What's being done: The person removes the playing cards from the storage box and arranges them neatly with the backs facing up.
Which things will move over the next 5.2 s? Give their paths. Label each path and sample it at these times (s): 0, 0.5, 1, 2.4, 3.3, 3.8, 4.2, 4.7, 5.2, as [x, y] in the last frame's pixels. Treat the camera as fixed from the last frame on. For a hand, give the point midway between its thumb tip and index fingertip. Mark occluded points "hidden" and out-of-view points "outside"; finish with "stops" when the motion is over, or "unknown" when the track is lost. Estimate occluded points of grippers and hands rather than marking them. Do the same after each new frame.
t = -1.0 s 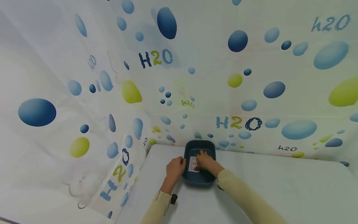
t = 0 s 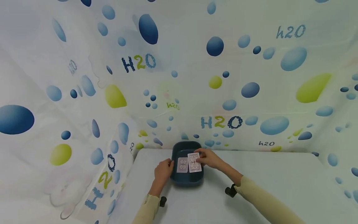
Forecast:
red-backed playing card: [195, 162] [215, 165] [219, 171] stops
red-backed playing card: [182, 165] [182, 165] [182, 165] [182, 165] [182, 165] [183, 164] [183, 163] [190, 160] [216, 164]
right hand: [191, 156] [211, 160] [215, 166] [211, 160] [180, 163] [181, 160] [181, 157] [189, 154] [215, 157]

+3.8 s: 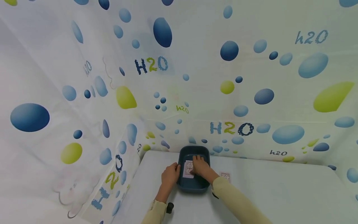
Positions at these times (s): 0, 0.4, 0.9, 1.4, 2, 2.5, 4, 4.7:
red-backed playing card: [190, 168] [189, 167] [197, 165] [224, 170] [236, 178] [241, 180] stops
right hand: [188, 165] [188, 161] [196, 159] [223, 164] [234, 170] [239, 174] [217, 158] [189, 161]

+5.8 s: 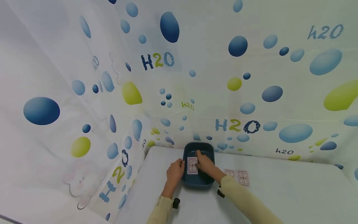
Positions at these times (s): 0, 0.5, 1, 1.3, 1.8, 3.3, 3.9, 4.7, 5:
red-backed playing card: [192, 165] [197, 162] [224, 163] [241, 170] [257, 178] stops
right hand: [191, 160] [196, 157] [222, 158] [240, 165] [254, 172] [196, 158] [191, 164] [190, 159] [192, 158]

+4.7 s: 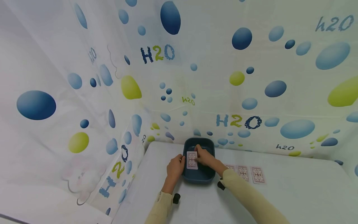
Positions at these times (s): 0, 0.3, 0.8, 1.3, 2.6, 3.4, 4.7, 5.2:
red-backed playing card: [192, 160] [193, 159] [209, 160] [238, 165] [275, 176] stops
right hand: [190, 155] [192, 154] [208, 153] [236, 157] [272, 170] [225, 153] [191, 158] [191, 157]

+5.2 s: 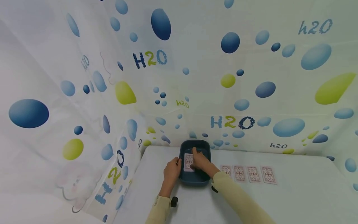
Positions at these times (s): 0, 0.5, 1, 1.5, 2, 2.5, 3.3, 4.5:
red-backed playing card: [189, 162] [190, 163] [203, 161] [228, 163] [252, 167] [274, 172] [285, 174] [283, 176]
right hand: [187, 159] [187, 159] [201, 157] [226, 158] [250, 162] [271, 167] [281, 170] [245, 156]

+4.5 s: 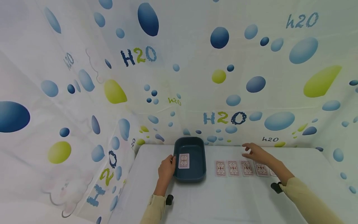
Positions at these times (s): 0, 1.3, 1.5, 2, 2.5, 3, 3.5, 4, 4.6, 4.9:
red-backed playing card: [184, 161] [184, 161] [184, 161] [183, 161] [183, 160] [184, 162] [192, 159] [219, 163] [255, 166] [274, 167]
right hand: [238, 151] [180, 158] [180, 159] [180, 159] [180, 158] [180, 158] [189, 155] [216, 158] [250, 159] [271, 161]

